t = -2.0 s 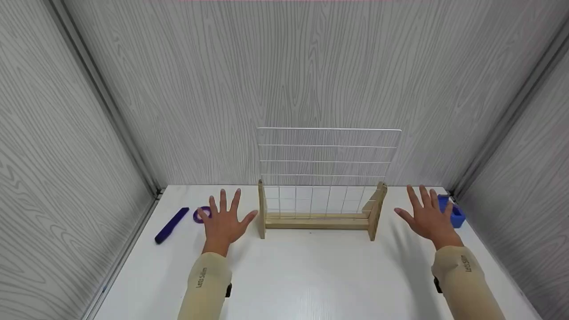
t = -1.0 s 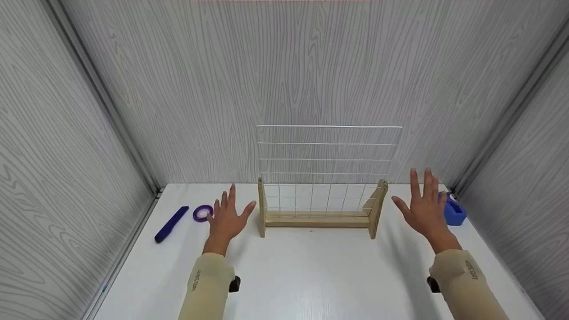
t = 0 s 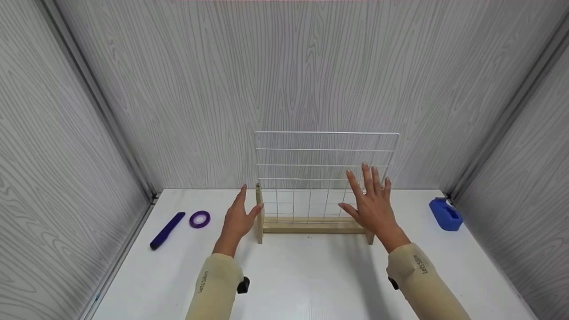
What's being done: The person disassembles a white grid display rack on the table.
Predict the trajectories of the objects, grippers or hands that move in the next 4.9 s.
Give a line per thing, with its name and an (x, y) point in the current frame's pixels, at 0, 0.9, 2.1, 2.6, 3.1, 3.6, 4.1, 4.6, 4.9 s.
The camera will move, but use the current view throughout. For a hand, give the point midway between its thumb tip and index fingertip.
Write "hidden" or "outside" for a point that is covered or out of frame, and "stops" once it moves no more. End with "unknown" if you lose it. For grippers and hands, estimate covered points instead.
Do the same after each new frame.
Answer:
white wire grid panel: (322, 180) (322, 180) (322, 180) (323, 178) (323, 179) (323, 175) (324, 169) (326, 162) (328, 157)
right hand: (340, 184) (316, 180) (315, 170) (316, 163) (316, 163) (315, 159) (317, 152) unknown

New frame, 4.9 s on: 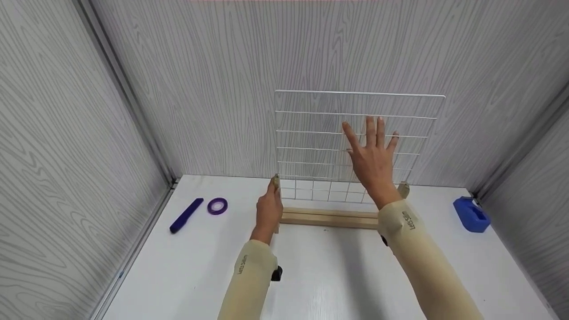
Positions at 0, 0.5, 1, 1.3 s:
white wire grid panel: (351, 150) (353, 143) (356, 136) (358, 133)
right hand: (342, 133) (344, 125) (345, 116) (348, 114)

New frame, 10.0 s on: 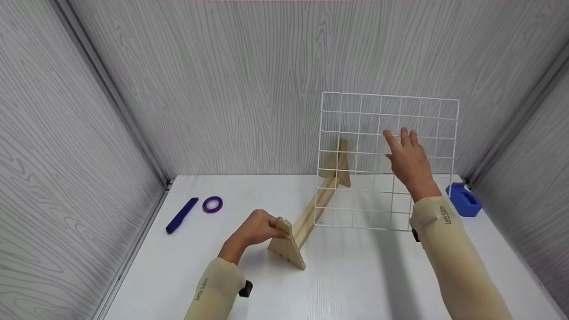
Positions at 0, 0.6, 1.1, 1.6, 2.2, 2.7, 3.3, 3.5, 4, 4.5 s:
white wire grid panel: (388, 164) (388, 169) (388, 175) (385, 183) (384, 189) (379, 195) (381, 203) (382, 203) (381, 210) (378, 213)
wooden rack stand: (316, 209) (315, 208) (311, 208) (301, 206) (296, 205) stops
left hand: (284, 232) (289, 236) (293, 239) stops
right hand: (383, 139) (385, 145) (384, 151) (381, 158) (378, 163) (374, 172) (373, 178) (374, 179) (371, 185) (372, 191)

